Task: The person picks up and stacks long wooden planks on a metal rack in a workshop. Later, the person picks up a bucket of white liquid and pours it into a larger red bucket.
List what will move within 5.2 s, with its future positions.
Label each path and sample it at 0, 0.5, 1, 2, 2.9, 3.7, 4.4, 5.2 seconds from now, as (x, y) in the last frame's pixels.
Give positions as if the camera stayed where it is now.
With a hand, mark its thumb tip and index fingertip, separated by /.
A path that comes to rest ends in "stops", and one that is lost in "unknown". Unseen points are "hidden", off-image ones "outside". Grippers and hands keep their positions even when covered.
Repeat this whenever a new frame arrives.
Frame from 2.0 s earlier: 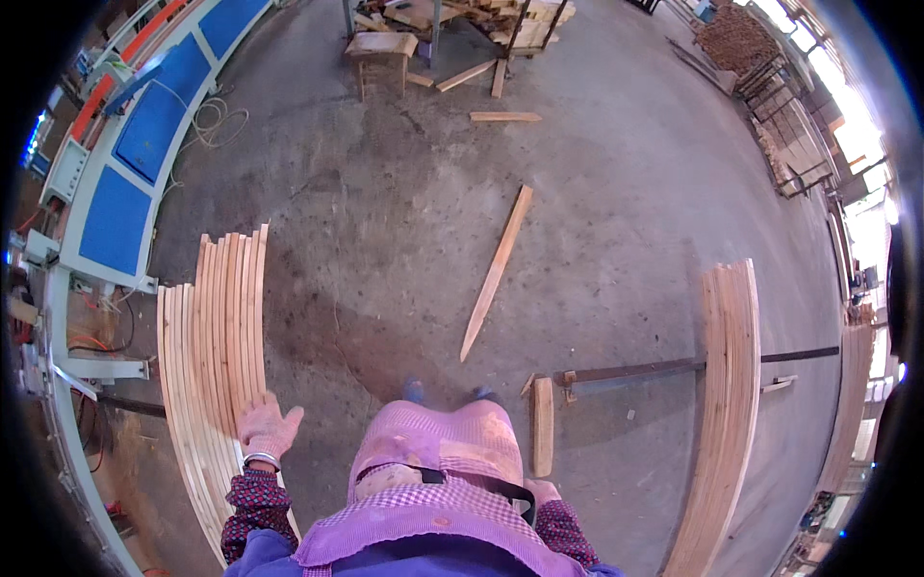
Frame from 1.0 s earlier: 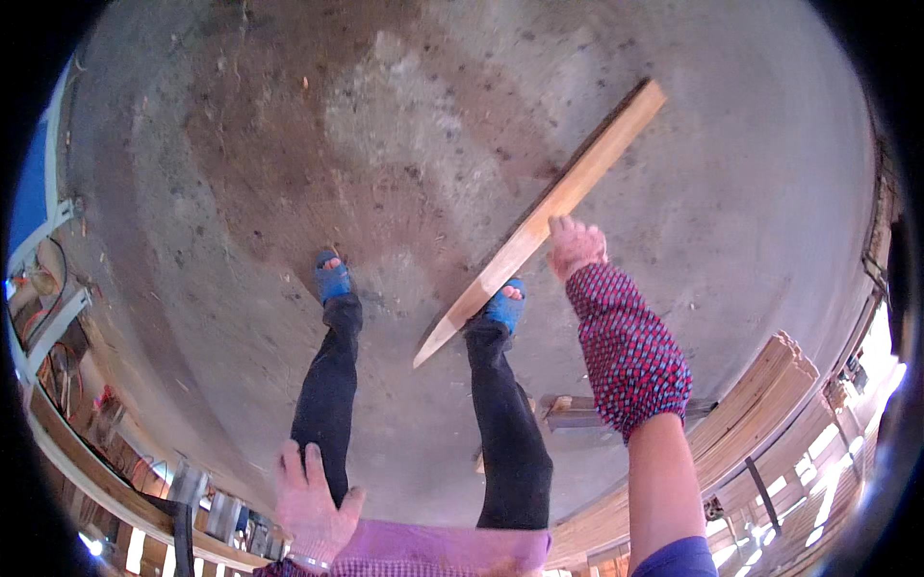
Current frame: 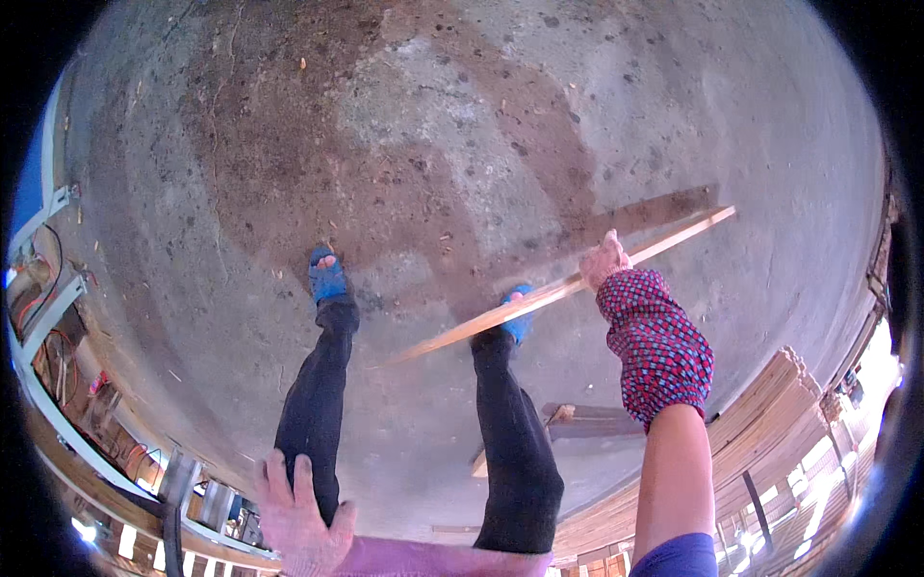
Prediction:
long wooden plank: (566, 286) (624, 348) (617, 376) (441, 85) outside outside stops
pointed wooden plank piece: hidden hidden hidden hidden outside (321, 56) (193, 216) (128, 272)
left hand: (343, 509)/(298, 460) (503, 417)/(519, 419) (578, 334)/(572, 328) (159, 384)/(172, 377) (143, 190)/(164, 193) (148, 297)/(115, 241) (135, 259)/(126, 219) unknown
right hand: (590, 270)/(597, 269) (637, 352)/(638, 345) (635, 412)/(639, 396) (580, 114)/(612, 131) outside (376, 45)/(401, 14) (155, 225)/(141, 244) outside

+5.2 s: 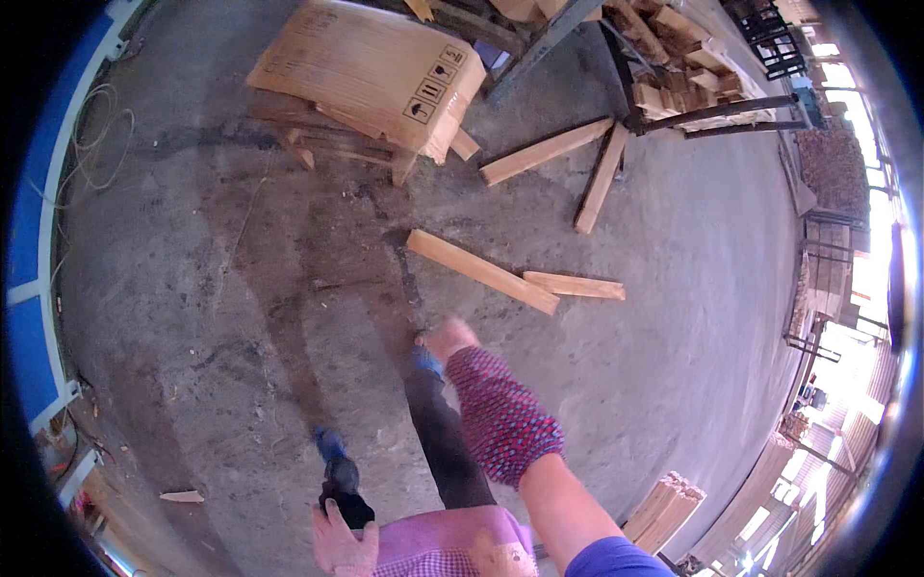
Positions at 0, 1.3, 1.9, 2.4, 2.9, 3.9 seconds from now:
long wooden plank: (484, 271) (408, 218) hidden hidden hidden hidden
left hand: (369, 527)/(323, 501) (302, 469)/(263, 439) (116, 366)/(119, 364) (61, 148)/(65, 162) (89, 99)/(89, 120) unknown
right hand: (422, 338)/(440, 325) (330, 311)/(393, 194) unknown

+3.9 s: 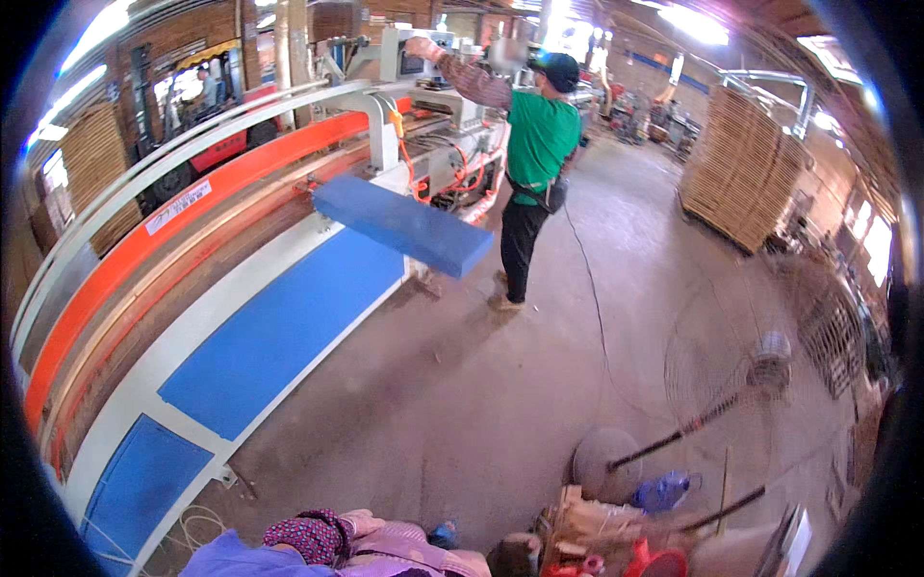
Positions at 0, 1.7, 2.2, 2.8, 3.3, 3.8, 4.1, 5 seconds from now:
left hand: (371, 526)/(358, 519) (570, 238)/(565, 242) (608, 219)/(604, 224) (596, 191)/(593, 193) (609, 174)/(606, 177) (594, 166)/(592, 167) (613, 143)/(610, 146) (604, 145)/(603, 146)
right hand: outside/(570, 572) (631, 282)/(630, 288) (651, 267)/(650, 270) (645, 213)/(645, 218) (644, 201)/(645, 206) (636, 171)/(637, 176) (637, 175)/(637, 178) (635, 155)/(637, 159)

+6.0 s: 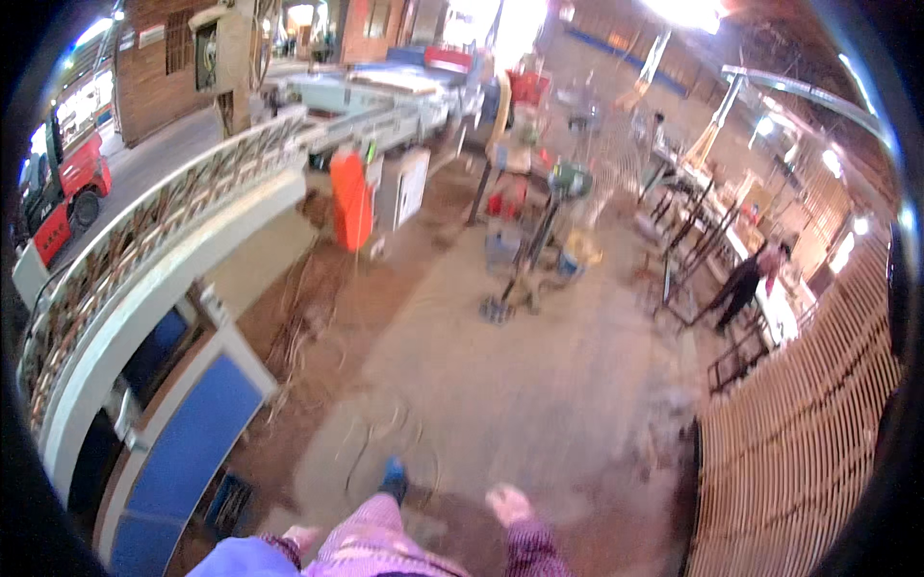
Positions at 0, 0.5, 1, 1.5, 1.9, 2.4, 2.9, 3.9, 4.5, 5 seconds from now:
dusty round bucket lid: hidden (534, 115) (534, 115) (534, 115) (534, 115) (534, 115) (538, 125) (537, 115) (531, 95) (529, 118)
left hand: (315, 540)/(311, 540) (415, 325)/(409, 329) (379, 337)/(374, 339) (404, 218)/(403, 221) (450, 179)/(448, 182) (486, 129)/(485, 131) (504, 115)/(504, 114) (525, 113)/(528, 119) (517, 106)/(529, 110) (531, 112)/(537, 109)
right hand: (488, 496)/(496, 490) (500, 468)/(504, 472) (493, 260)/(496, 266) (480, 193)/(480, 200) (509, 161)/(508, 165) (537, 131)/(540, 137) (550, 135)/(555, 141) (547, 121)/(551, 124) (521, 80)/(526, 76) (524, 103)/(530, 102)

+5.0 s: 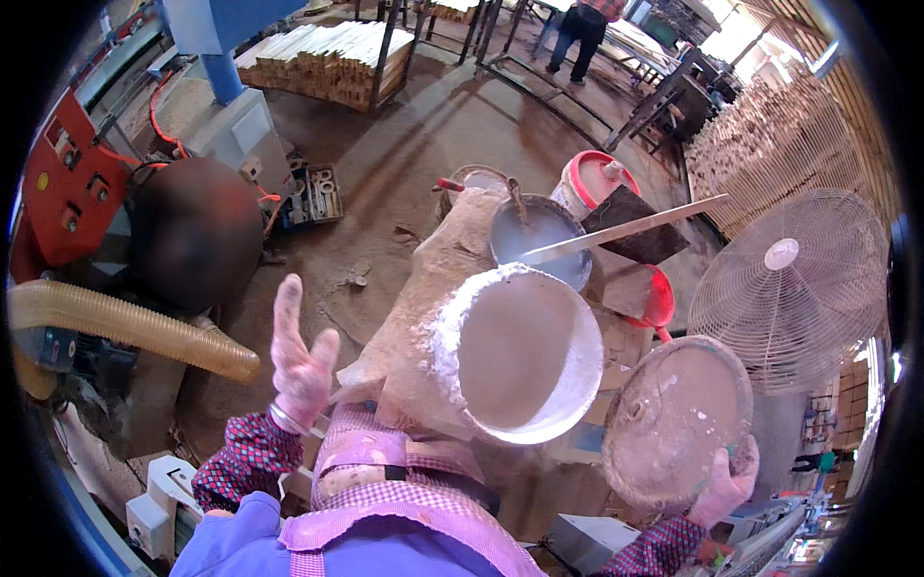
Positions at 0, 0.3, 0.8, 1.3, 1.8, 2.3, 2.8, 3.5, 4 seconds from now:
dusty round bucket lid: (679, 421) (608, 405) (583, 366) (583, 366) (583, 366) (583, 366) (583, 366) (583, 366) hidden
green bucket with white crusted rim: (517, 353) (517, 353) (510, 370) (505, 370) (501, 392) (483, 364) (368, 229) (338, 215) (327, 206)
red ladle with white-coated inside: (481, 183) (481, 183) (481, 183) (471, 175) (462, 191) (362, 191) (325, 246) (335, 288) (349, 293)
left hand: (332, 337)/(293, 283) (321, 282)/(303, 237) (379, 189)/(378, 176) (439, 181)/(433, 171) (443, 220)/(438, 223) (327, 249)/(324, 253) (280, 289)/(283, 284) (291, 315)/(303, 316) (304, 315)/(309, 314)
right hand: (725, 456)/(747, 439) (643, 438)/(649, 433) (605, 389)/(583, 397) (604, 390)/(583, 411) (601, 423)/(578, 444) (609, 396)/(582, 412) (418, 255)/(468, 251) (344, 239)/(388, 231) (333, 235)/(373, 213)

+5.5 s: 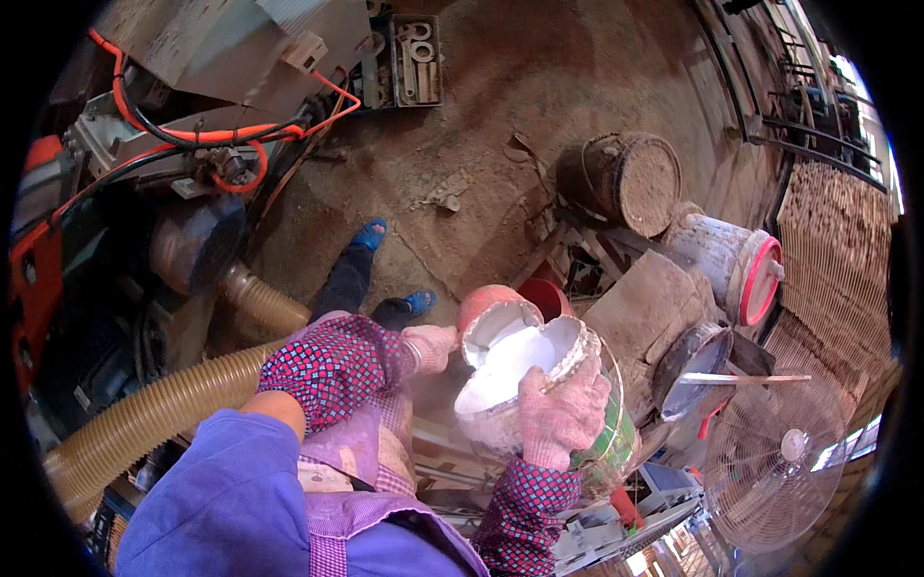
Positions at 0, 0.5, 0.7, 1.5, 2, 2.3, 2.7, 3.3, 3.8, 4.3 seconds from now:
green bucket with white crusted rim: (549, 404) (541, 402) (537, 400) (526, 397) (521, 392) (519, 390) stops
left hand: (443, 354)/(443, 343) (435, 364)/(449, 348) (436, 366)/(448, 348) (436, 372)/(450, 347) (441, 367)/(449, 351) stops
right hand: (542, 377)/(603, 344) (531, 370)/(594, 337) (528, 369)/(594, 334) (519, 365)/(561, 328) (516, 358)/(555, 329) (517, 358)/(555, 329) (515, 359)/(555, 330) (508, 359)/(551, 329) (507, 359)/(549, 329) (510, 362)/(531, 332)

